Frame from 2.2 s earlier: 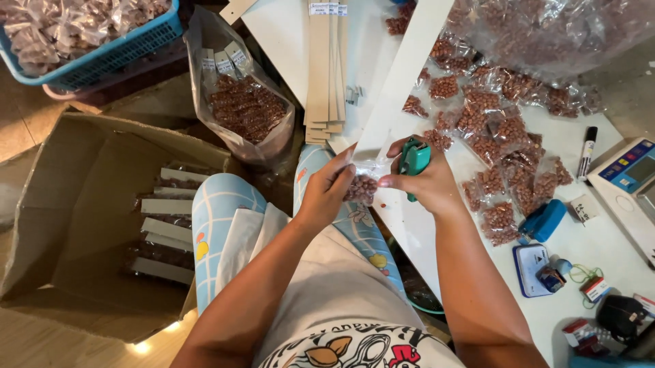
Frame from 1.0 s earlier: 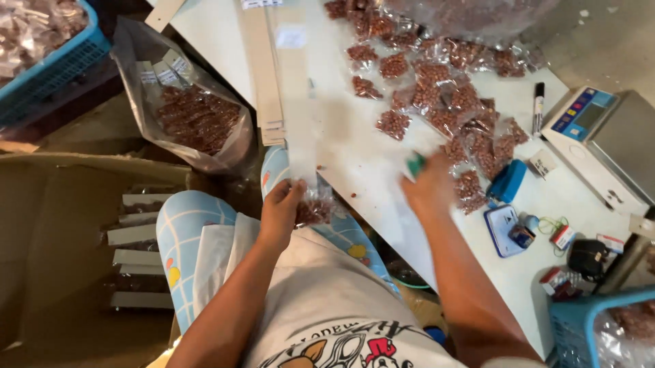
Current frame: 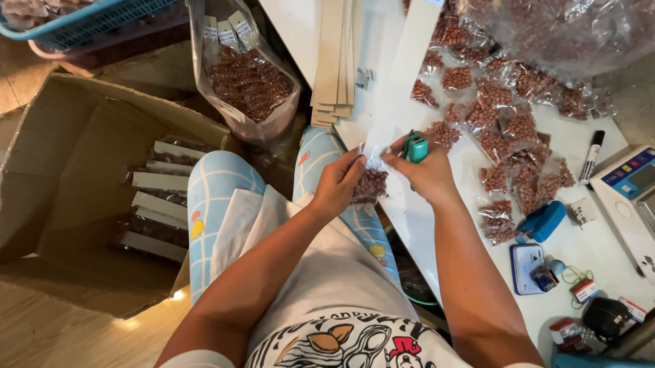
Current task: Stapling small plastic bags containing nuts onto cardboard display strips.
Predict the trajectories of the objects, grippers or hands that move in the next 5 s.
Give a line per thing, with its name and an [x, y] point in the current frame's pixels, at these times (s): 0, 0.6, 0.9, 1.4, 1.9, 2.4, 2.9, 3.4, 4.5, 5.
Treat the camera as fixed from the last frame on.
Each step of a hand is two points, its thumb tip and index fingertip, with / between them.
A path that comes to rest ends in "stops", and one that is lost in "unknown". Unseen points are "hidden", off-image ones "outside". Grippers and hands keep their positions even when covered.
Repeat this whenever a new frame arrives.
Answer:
green stapler: [416, 149] [419, 152] [470, 179] [399, 169] [419, 146] [405, 152] [478, 190] [396, 158] [393, 143] [473, 124]
labelled cardboard strip: [403, 77] [466, 84] [348, 108] [372, 98] [387, 89] [437, 97] [346, 131] [368, 116] [389, 132] [356, 141]
small bag of nuts: hidden hidden [343, 208] [348, 209] [345, 216] [343, 223] [340, 229] [351, 227] hidden [347, 237]
small bag of nuts: [369, 183] [360, 187] [355, 189] hidden hidden hidden hidden hidden hidden hidden
small bag of nuts: [493, 179] [493, 179] [442, 182] [354, 188] [365, 175] [355, 183] [346, 189] hidden hidden hidden
small bag of nuts: [496, 213] [496, 213] [496, 213] [496, 213] [496, 213] [496, 213] [427, 198] [356, 183] hidden [350, 187]
left hand: [363, 162]/[367, 150] [386, 176]/[396, 147] [341, 165]/[338, 158] [350, 158]/[354, 149] [355, 159]/[357, 143] [375, 176]/[381, 150] [340, 167]/[340, 165] [346, 158]/[354, 168] [366, 173]/[366, 147] [356, 162]/[351, 164]
right hand: [395, 153]/[399, 148] [446, 120]/[427, 132] [463, 192]/[487, 176] [378, 181]/[380, 175] [409, 123]/[410, 130] [429, 117]/[410, 129] [466, 195]/[479, 193] [367, 166]/[375, 163] [411, 108]/[397, 121] [458, 125]/[474, 115]

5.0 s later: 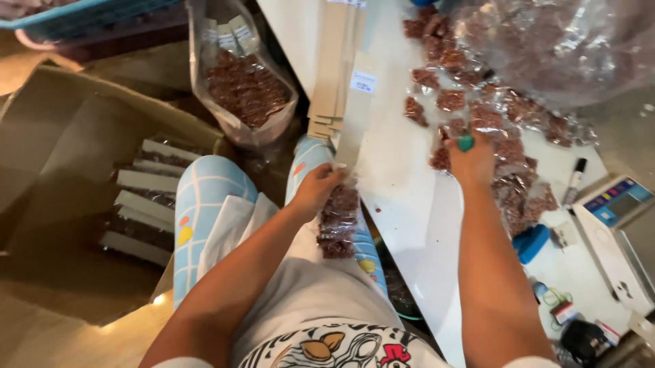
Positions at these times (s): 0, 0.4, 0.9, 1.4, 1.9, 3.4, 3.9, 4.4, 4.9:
green stapler: [465, 142] [388, 175] [411, 162] [392, 156] [438, 170] [387, 150] [459, 178] [422, 190] [415, 159]
labelled cardboard strip: [350, 151] [360, 146] [373, 140] [386, 151] [337, 163] [370, 172] [341, 171] [355, 168] [367, 166]
small bag of nuts: [453, 129] [352, 185] [354, 186] [344, 188] [337, 189] hidden hidden hidden hidden
small bag of nuts: [441, 158] [441, 158] [441, 158] [441, 158] [438, 159] [365, 191] [347, 176] hidden hidden
small bag of nuts: hidden hidden hidden hidden hidden [454, 197] [413, 199] [376, 201] [364, 180]
left hand: [350, 173]/[344, 174] [348, 168]/[349, 161] [352, 163]/[352, 151] [365, 182]/[369, 159] [329, 172]/[330, 172] [354, 172]/[358, 144] [338, 161]/[337, 161] [354, 159]/[351, 146] [359, 158]/[360, 147]
right hand: [450, 142]/[466, 134] [364, 174]/[375, 173] [428, 129]/[413, 143] [414, 124]/[396, 137] [425, 175]/[439, 161] [413, 100]/[398, 106] [434, 175]/[455, 178] [400, 190]/[404, 183] [395, 149]/[396, 151]

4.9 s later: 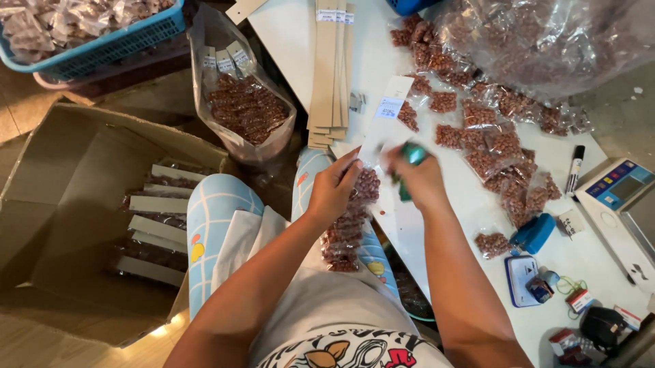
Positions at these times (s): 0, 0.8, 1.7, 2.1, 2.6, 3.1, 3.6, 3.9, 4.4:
green stapler: [411, 162] [472, 191] [408, 153] [424, 143] [415, 143] [378, 279] [364, 275] [354, 271] [352, 243]
labelled cardboard strip: [366, 172] [340, 166] [364, 173] [368, 177] [366, 180] [332, 167] stops
small bag of nuts: [492, 244] [492, 244] [366, 176] [371, 179] [372, 181] [333, 155] stops
left hand: [358, 165]/[359, 154] [340, 153]/[336, 152] [357, 149]/[362, 142] [360, 158]/[365, 138] [359, 154]/[361, 138] [317, 136]/[317, 145] [318, 133]/[323, 139] [318, 133]/[324, 137] [325, 134]/[323, 134]
right hand: [392, 153]/[393, 156] [448, 187]/[476, 190] [375, 157]/[385, 153] [460, 105]/[428, 121] [436, 112]/[427, 119] [384, 285]/[354, 253] [375, 279]/[348, 247] [361, 278]/[340, 248] [355, 252]/[346, 235]

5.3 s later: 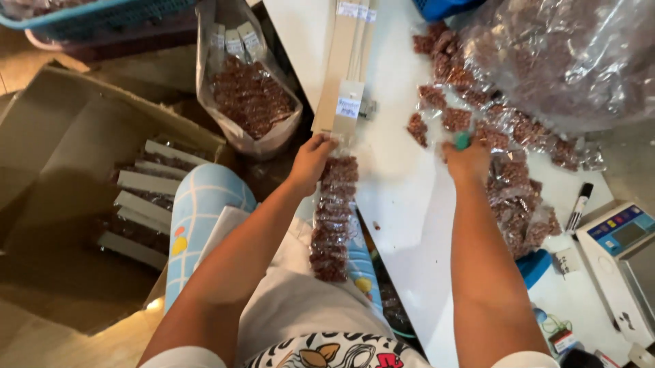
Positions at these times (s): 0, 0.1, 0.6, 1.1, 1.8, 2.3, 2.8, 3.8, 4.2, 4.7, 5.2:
green stapler: [463, 141] [453, 145] [447, 145] [406, 132] [405, 130] [429, 175] [463, 239] [426, 110] [440, 201] [443, 223] [407, 203]
labelled cardboard strip: [338, 181] [340, 184] [346, 181] [360, 181] [361, 180] [233, 127] [130, 212] stops
labelled cardboard strip: [336, 63] [336, 63] [336, 63] [336, 63] [336, 63] [336, 63] [336, 63] [332, 74] [343, 107] [386, 98] [383, 117]
small bag of nuts: [329, 270] [329, 270] [332, 269] [331, 272] [329, 276] [151, 295] hidden hidden hidden hidden hidden
small bag of nuts: [456, 120] [458, 126] [409, 155] [365, 161] hidden hidden hidden hidden hidden hidden hidden
small bag of nuts: hidden hidden hidden hidden hidden hidden hidden [410, 133] [413, 205] [421, 212] [357, 225]
left hand: [335, 143]/[335, 144] [342, 144]/[337, 143] [355, 144]/[350, 129] [361, 143]/[363, 131] [365, 163]/[373, 131] [85, 186]/[76, 181] [172, 225]/[173, 215] [323, 136]/[317, 136] [319, 144]/[322, 146] [347, 192]/[348, 187] [363, 203]/[367, 198]
right hand: [444, 148]/[462, 146] [442, 152]/[459, 146] [421, 156]/[427, 148] [372, 141]/[389, 137] [436, 97]/[416, 105] unknown

